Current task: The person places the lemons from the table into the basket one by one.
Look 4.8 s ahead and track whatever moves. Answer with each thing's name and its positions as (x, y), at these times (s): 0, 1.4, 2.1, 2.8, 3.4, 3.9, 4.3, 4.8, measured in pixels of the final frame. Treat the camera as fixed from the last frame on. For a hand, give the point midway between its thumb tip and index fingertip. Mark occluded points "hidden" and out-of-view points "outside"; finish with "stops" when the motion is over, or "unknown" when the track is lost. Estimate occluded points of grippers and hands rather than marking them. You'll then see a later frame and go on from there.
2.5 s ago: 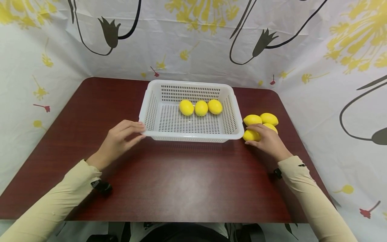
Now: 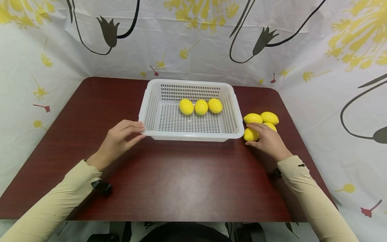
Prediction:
yellow lemon: (252, 134) (254, 132) (258, 125) (260, 116) (259, 109) (256, 107) (249, 106) (241, 104)
right hand: (250, 135) (253, 133) (257, 126) (259, 118) (259, 110) (255, 109) (249, 107) (240, 104)

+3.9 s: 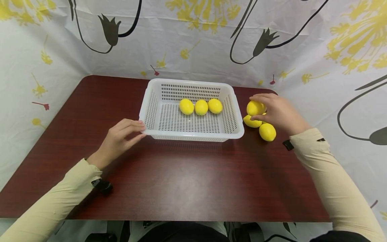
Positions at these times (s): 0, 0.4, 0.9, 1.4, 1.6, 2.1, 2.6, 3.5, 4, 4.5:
yellow lemon: (256, 108) (250, 106) (242, 104) (231, 102) (227, 102) (216, 101) (205, 98) (188, 94) (181, 94) (178, 94)
right hand: (255, 110) (249, 108) (240, 105) (230, 104) (226, 104) (215, 104) (205, 101) (187, 96) (181, 95) (178, 95)

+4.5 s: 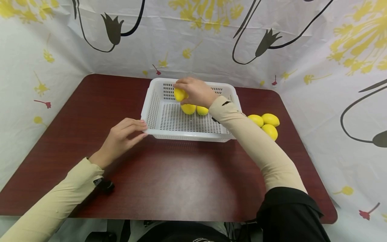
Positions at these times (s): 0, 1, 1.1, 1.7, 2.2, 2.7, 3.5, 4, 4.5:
yellow lemon: (180, 94) (176, 99) (176, 99) (175, 101) (175, 102) (176, 103) (176, 105) stops
right hand: (180, 95) (176, 101) (176, 101) (176, 103) (176, 104) (177, 105) (177, 107) (178, 109) unknown

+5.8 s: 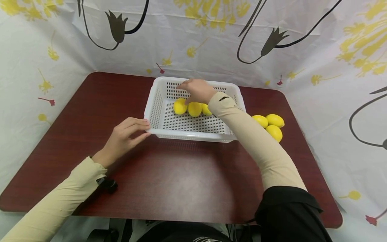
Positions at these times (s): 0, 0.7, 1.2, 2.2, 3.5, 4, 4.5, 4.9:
right hand: (184, 96) (189, 89) (204, 82) (247, 86) (269, 106) (266, 115) (262, 119) (260, 121)

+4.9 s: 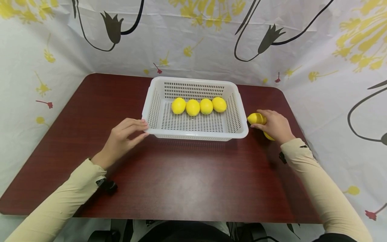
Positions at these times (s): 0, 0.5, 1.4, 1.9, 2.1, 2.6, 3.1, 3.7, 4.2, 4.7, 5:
yellow lemon: (256, 119) (256, 120) (254, 122) (254, 122) (254, 122) (254, 122) (254, 121) (257, 115) (260, 108) (262, 100) (259, 98)
right hand: (258, 119) (257, 121) (254, 123) (254, 122) (254, 122) (254, 122) (255, 122) (258, 116) (261, 108) (262, 101) (260, 99)

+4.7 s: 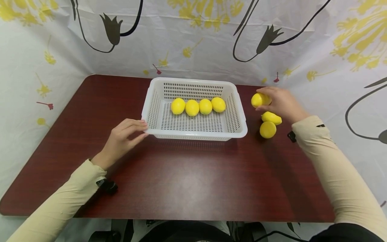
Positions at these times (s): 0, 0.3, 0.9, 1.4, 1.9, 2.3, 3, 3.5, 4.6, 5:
yellow lemon: (260, 100) (258, 97) (247, 93) (232, 91) (217, 91) (204, 92) (188, 98) (185, 103) (182, 111) (180, 113)
right hand: (261, 101) (258, 99) (247, 94) (232, 91) (217, 93) (204, 94) (189, 100) (186, 105) (185, 113) (183, 114)

